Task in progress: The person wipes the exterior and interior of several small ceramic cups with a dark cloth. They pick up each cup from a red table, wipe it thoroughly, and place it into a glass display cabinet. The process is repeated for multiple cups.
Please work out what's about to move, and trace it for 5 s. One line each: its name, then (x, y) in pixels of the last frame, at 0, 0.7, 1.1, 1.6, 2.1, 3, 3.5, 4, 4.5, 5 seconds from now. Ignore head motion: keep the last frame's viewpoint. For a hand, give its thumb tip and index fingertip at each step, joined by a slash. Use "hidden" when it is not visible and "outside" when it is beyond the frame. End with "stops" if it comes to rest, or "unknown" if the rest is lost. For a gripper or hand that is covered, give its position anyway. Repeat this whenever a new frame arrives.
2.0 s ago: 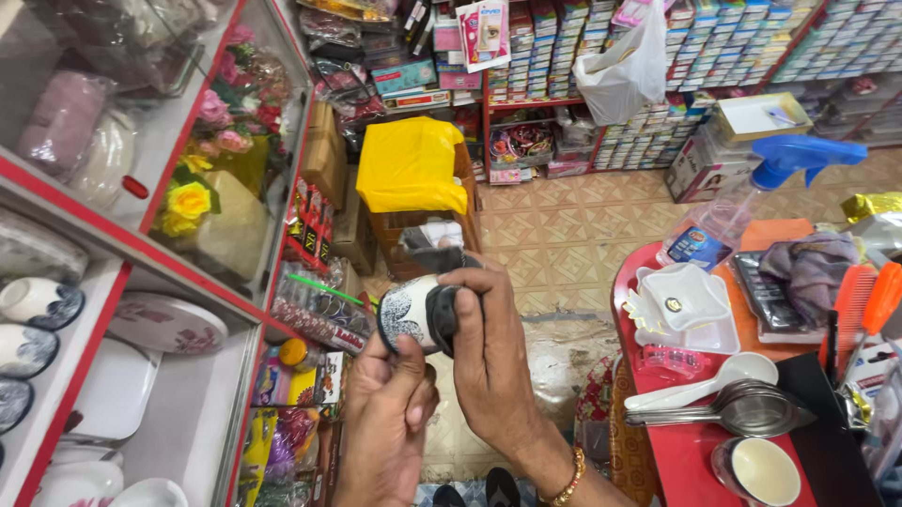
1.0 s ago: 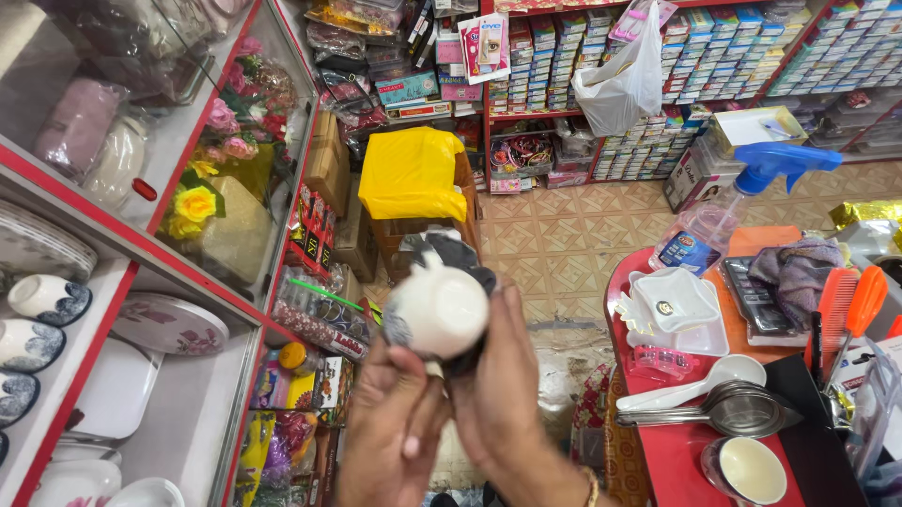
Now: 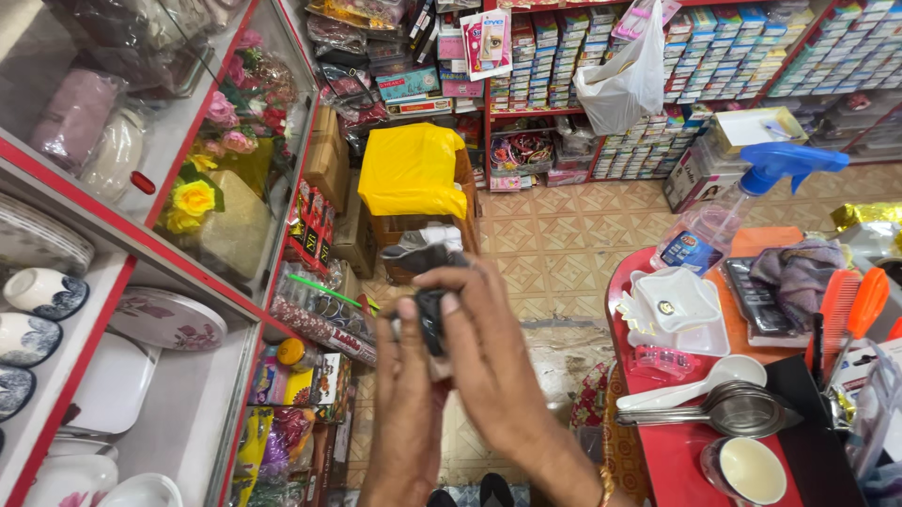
dark grey cloth: (431, 303) (437, 339) (452, 347) (470, 355) (449, 335) (430, 338) (374, 362) (194, 442) (79, 399) (81, 303)
white cup with blue pattern: (423, 338) (426, 334) (431, 341) (428, 325) (411, 360) (375, 337) (278, 359) (169, 413) (57, 398) (27, 295)
left hand: (401, 320)/(425, 302) (436, 368)/(431, 293) (450, 380)/(438, 298) (471, 398)/(407, 272) (386, 313)/(403, 332) (319, 323)/(382, 313) (244, 359)/(249, 334) (172, 430)/(93, 392) (63, 396)/outside (45, 297)/outside
right hand: (450, 304)/(427, 283) (447, 356)/(437, 336) (452, 368)/(443, 358) (437, 341)/(417, 314) (448, 387)/(428, 368) (447, 328)/(434, 298) (359, 325)/(359, 318) (151, 479)/(148, 372) (46, 432)/(15, 349) (68, 321)/(35, 249)

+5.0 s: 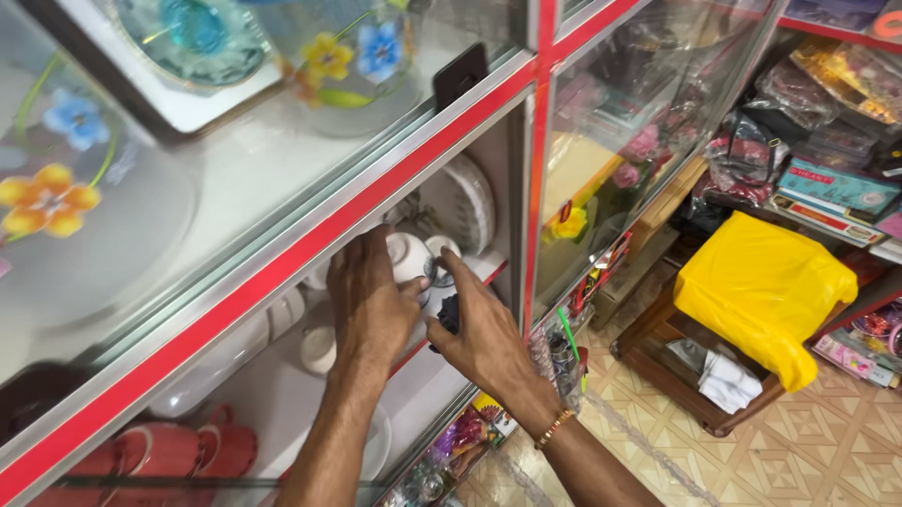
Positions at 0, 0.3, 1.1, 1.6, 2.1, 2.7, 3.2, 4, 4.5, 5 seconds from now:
dark grey cloth: (448, 315) (450, 292) (457, 314) (392, 446) outside hidden hidden outside outside outside
left hand: (426, 284)/(392, 224) (426, 267)/(398, 214) (419, 272)/(377, 202) (414, 466)/(409, 421) outside unknown
right hand: (431, 325)/(449, 245) (442, 309)/(461, 235) (432, 320)/(466, 244) (418, 428)/(413, 380) outside unknown

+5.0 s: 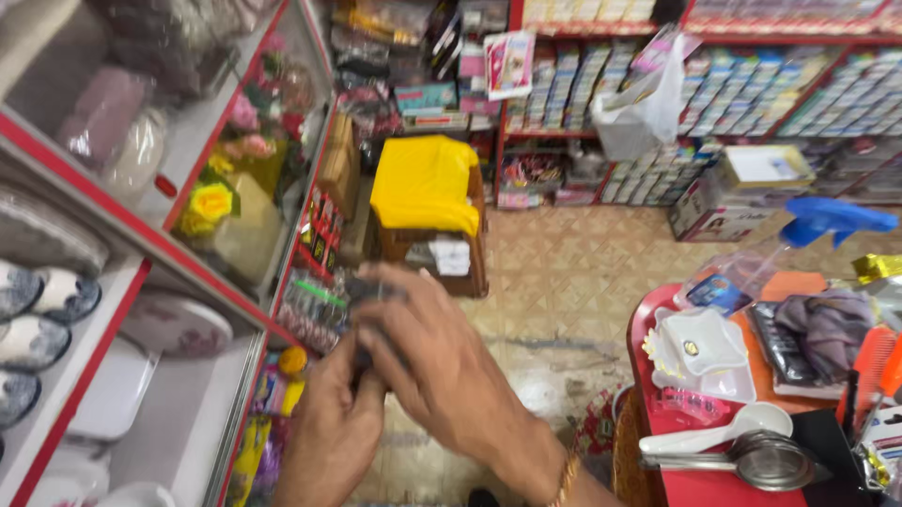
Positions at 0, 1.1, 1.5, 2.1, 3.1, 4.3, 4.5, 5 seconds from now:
dark grey cloth: (366, 307) (394, 313) (342, 342) (377, 316) (367, 277) (456, 281) (390, 366) (392, 273)
white cup with blue pattern: hidden hidden hidden (352, 372) (338, 328) (387, 317) (364, 321) (369, 354)
left hand: (391, 354)/(395, 328) (380, 377)/(380, 344) (361, 391)/(359, 378) (334, 406)/(330, 376) (329, 362)/(330, 336) (299, 337)/(338, 282) (281, 329)/(345, 299) (320, 336)/(352, 306)
right hand: (375, 332)/(377, 305) (391, 307)/(395, 294) (372, 317)/(375, 311) (395, 289)/(381, 306) (376, 281)/(375, 269) (419, 293)/(425, 263) (376, 395)/(364, 342) (401, 282)/(390, 237)

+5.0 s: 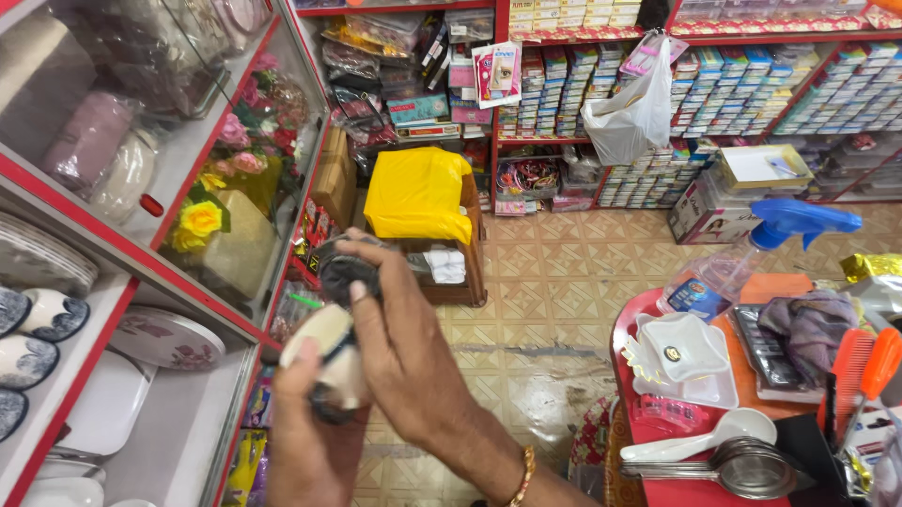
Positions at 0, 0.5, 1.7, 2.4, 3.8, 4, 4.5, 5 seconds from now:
dark grey cloth: (347, 275) (377, 293) (377, 350) (336, 377) outside (20, 432) (35, 378) (42, 370)
white cup with blue pattern: (328, 358) (301, 315) (346, 299) (300, 336) outside outside outside outside
left hand: (285, 340)/(322, 309) (366, 350)/(287, 273) (360, 287)/(341, 276) (304, 321)/(291, 299) outside outside outside outside
right hand: (356, 283)/(345, 239) (390, 314)/(391, 251) (356, 332)/(377, 335) (332, 357)/(336, 357) outside outside/(13, 414) (21, 396)/outside (28, 387)/(0, 334)

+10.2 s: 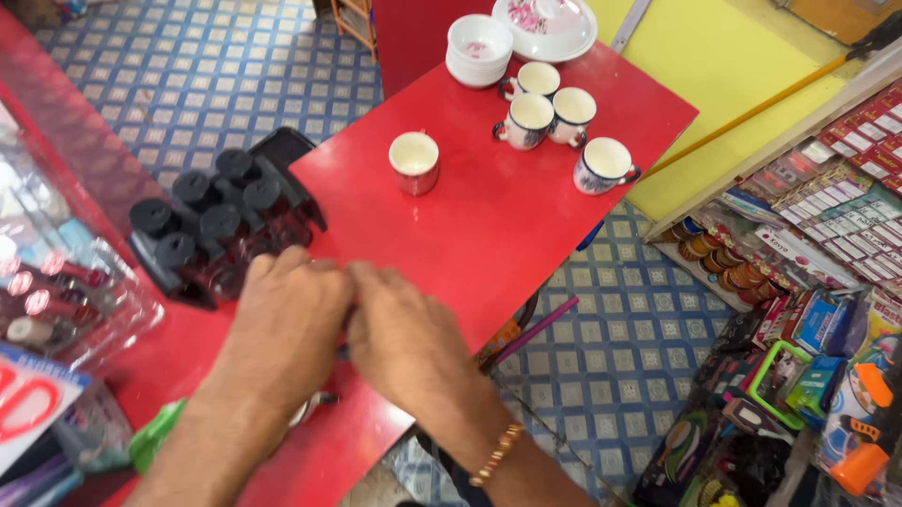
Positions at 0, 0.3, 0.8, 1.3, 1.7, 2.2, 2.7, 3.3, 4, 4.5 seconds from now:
dark grey cloth: hidden hidden (584, 187) (568, 227) (530, 293) (411, 362) (354, 392) (581, 157) (599, 105) (543, 205)
white cup with dark handle: (340, 297) (352, 328) (352, 328) (352, 328) (352, 328) (352, 328) hidden hidden hidden hidden
white cup with blue pattern: (528, 121) (528, 121) (528, 121) (520, 141) (480, 189) (357, 237) hidden hidden hidden (356, 258)
white cup with blue pattern: (571, 115) (571, 115) (571, 115) (568, 146) (534, 201) (418, 243) (366, 266) hidden hidden (408, 262)
white cup with blue pattern: (603, 166) (603, 166) (603, 166) (607, 197) (567, 247) (447, 286) (378, 312) hidden hidden hidden
white cup with blue pattern: (536, 83) (536, 83) (536, 83) (536, 83) (536, 83) (536, 83) (536, 83) (536, 83) (604, 52) (533, 162)
left hand: (329, 317)/(336, 311) (464, 219)/(474, 204) (558, 170)/(587, 95) (549, 187)/(554, 158) (512, 231)/(511, 219) (388, 265)/(389, 259) (333, 301)/(333, 281) (541, 154)/(553, 124) (583, 91)/(588, 68) (512, 196)/(518, 179)
right hand: (359, 312)/(361, 285) (500, 218)/(503, 171) (583, 174)/(617, 139) (570, 206)/(584, 210) (527, 271)/(546, 282) (412, 326)/(432, 335) (352, 357)/(369, 359) (569, 152)/(603, 94) (591, 89)/(607, 59) (530, 195)/(532, 160)

